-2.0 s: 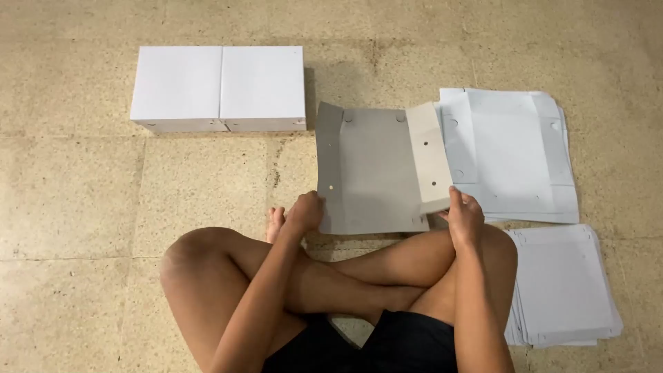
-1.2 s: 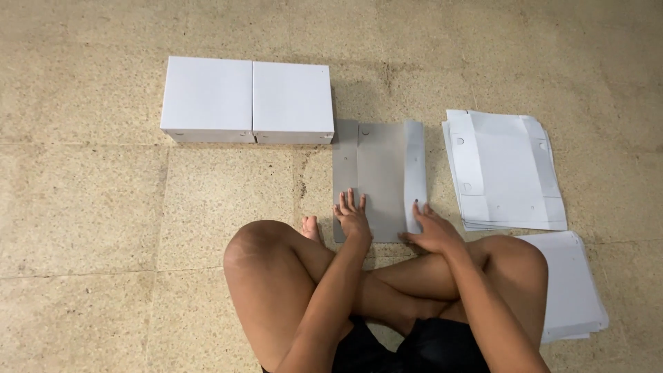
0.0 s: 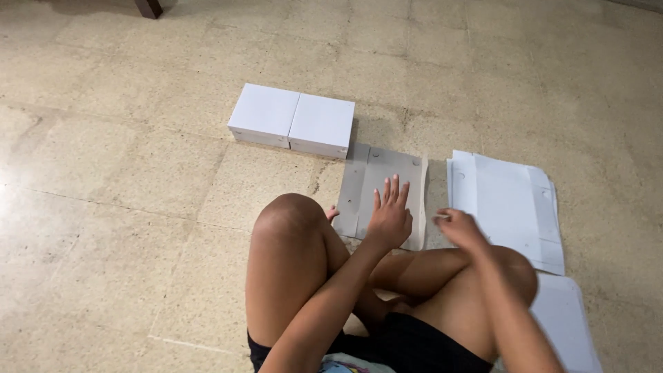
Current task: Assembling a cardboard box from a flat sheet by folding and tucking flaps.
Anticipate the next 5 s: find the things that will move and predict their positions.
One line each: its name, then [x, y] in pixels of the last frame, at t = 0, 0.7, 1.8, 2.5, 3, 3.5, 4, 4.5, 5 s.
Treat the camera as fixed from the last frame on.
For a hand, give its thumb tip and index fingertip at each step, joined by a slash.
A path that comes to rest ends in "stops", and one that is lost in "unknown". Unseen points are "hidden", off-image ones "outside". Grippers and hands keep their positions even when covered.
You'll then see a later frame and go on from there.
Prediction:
gray and white cardboard box blank: [381, 195] [387, 190] [382, 185] [381, 205] [391, 206] [391, 199] [389, 205] stops
left hand: [406, 213]/[406, 184] [357, 231]/[366, 213] [401, 224]/[403, 200] [348, 209]/[330, 192] [378, 203]/[378, 194] [383, 181]/[379, 161] [383, 186]/[380, 172] [368, 215]/[371, 198] [376, 192]/[376, 190]
right hand: [436, 219]/[438, 214] [476, 217]/[464, 206] [398, 170]/[408, 155] [404, 210]/[414, 196] [402, 202]/[408, 194] [401, 180]/[409, 164] [408, 185]/[407, 177] [412, 205]/[406, 192] [408, 190]/[407, 192]

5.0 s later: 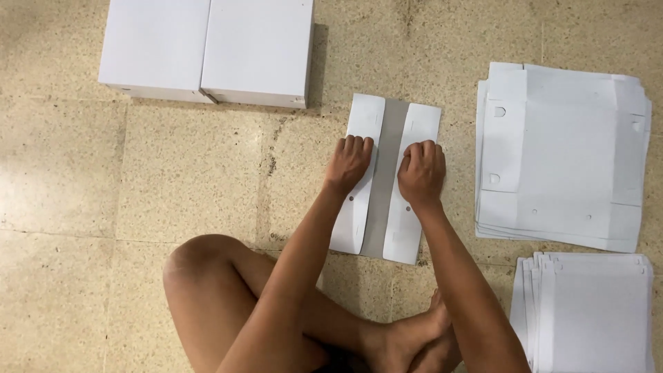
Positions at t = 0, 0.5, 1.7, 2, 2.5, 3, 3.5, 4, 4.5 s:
gray and white cardboard box blank: [383, 178] [383, 173] [376, 189] [377, 186] [377, 181] [376, 181] [377, 186] [379, 170] [382, 163]
left hand: [363, 151]/[364, 148] [372, 142]/[369, 111] [299, 222]/[320, 194] [315, 260]/[325, 211] [305, 202]/[326, 181] [308, 222]/[318, 202] [330, 265]/[321, 200] [339, 233]/[329, 196] [344, 212]/[360, 200]
right hand: [411, 153]/[409, 156] [407, 140]/[412, 120] [441, 230]/[446, 193] [407, 282]/[419, 221] [438, 245]/[428, 209] [426, 233]/[423, 227] [390, 290]/[418, 228] [410, 223]/[433, 201] [412, 219]/[424, 209]

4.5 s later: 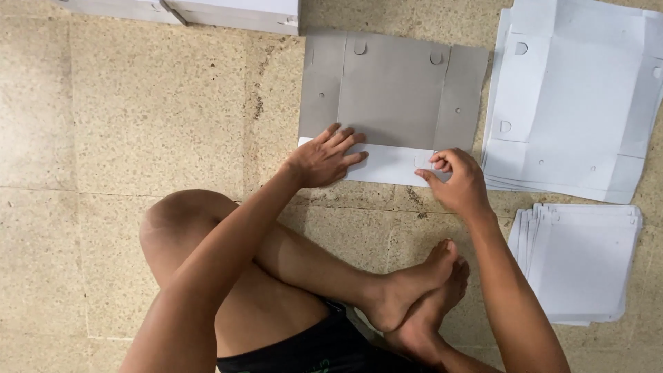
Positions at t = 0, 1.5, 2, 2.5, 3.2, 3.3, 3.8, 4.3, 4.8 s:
left hand: [346, 167]/[363, 154] [351, 174]/[375, 139] [350, 175]/[374, 140] [349, 176]/[374, 140] [351, 174]/[376, 138] [352, 174]/[376, 139] [353, 173]/[377, 137] [356, 176]/[378, 144] [340, 184]/[346, 146]
right hand: [419, 175]/[433, 164] [449, 139]/[426, 160] [444, 152]/[425, 174] [436, 160]/[426, 181] [444, 145]/[440, 152] [443, 147]/[440, 155] [458, 121]/[445, 138] [439, 127]/[438, 134] [458, 191]/[477, 163]

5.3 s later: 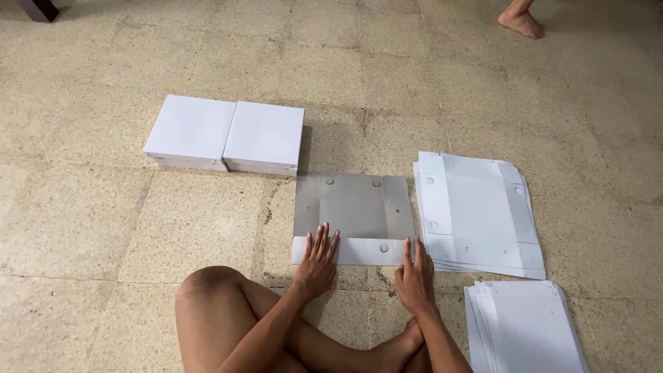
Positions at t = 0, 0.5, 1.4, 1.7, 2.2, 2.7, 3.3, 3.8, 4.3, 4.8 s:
left hand: [335, 266]/[338, 233] [342, 267]/[342, 238] [342, 264]/[342, 237] [341, 264]/[341, 238] [330, 254]/[332, 233] [325, 251]/[327, 247] [328, 255]/[323, 254] [325, 248]/[318, 247] [335, 254]/[320, 245] [335, 254]/[319, 244]
right hand: [400, 266]/[407, 239] [383, 264]/[401, 241] [380, 265]/[396, 240] [378, 267]/[396, 241] [377, 267]/[393, 244] [384, 261]/[393, 242] [387, 263]/[395, 250] [389, 259]/[395, 257] [386, 258]/[391, 259] [383, 258]/[392, 256]

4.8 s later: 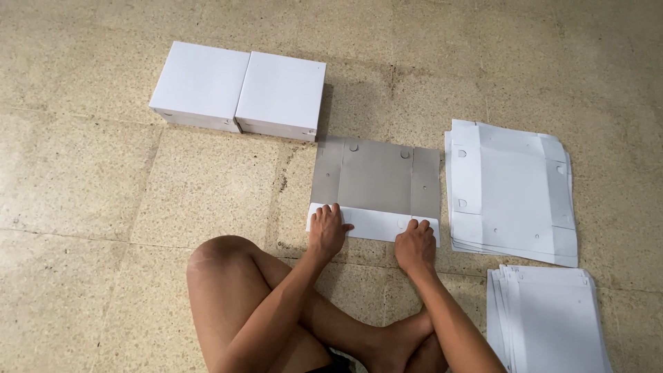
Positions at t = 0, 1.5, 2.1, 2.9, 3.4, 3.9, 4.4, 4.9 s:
gray and white cardboard box blank: [374, 191] [379, 215] [380, 214] [382, 211] [381, 210] [368, 206] stops
left hand: [352, 227]/[336, 215] [352, 227]/[346, 202] [351, 227]/[348, 202] [384, 258]/[355, 204] [382, 259]/[355, 203] [382, 245]/[388, 216] [389, 251]/[388, 219] [386, 251]/[389, 218]
right hand: [403, 234]/[412, 232] [372, 257]/[367, 242] [399, 255]/[417, 256] [398, 262]/[397, 252] [412, 239]/[438, 217] [392, 231]/[385, 226] [396, 231]/[390, 226] [406, 240]/[405, 243]

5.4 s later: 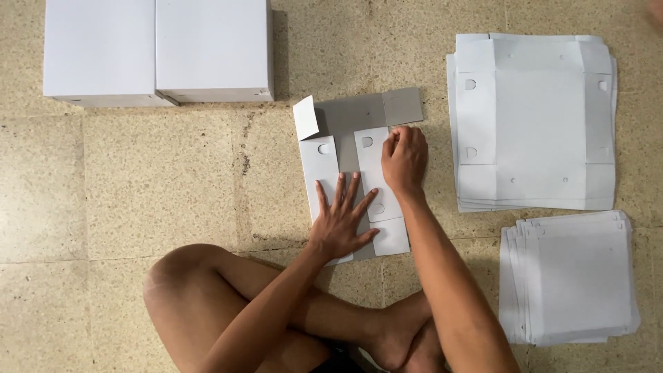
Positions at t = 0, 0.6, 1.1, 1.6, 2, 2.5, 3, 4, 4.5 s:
gray and white cardboard box blank: [350, 174] [350, 182] [361, 194] [355, 202] [354, 205] [345, 197] [355, 181] [346, 196] [334, 192]
left hand: [379, 230]/[378, 190] [332, 164]/[307, 130] [340, 198]/[283, 170] [317, 234]/[313, 222] [303, 237]/[302, 237] [301, 235]/[300, 237] [312, 234]/[311, 225] [357, 253]/[354, 223] [369, 255]/[361, 243]
right hand: [392, 137]/[395, 136] [375, 145]/[392, 116] [392, 161]/[410, 128] [392, 262]/[410, 235] [377, 273]/[387, 250] [373, 263]/[376, 232] [391, 230]/[400, 225] [375, 261]/[391, 229] [383, 275]/[366, 248]

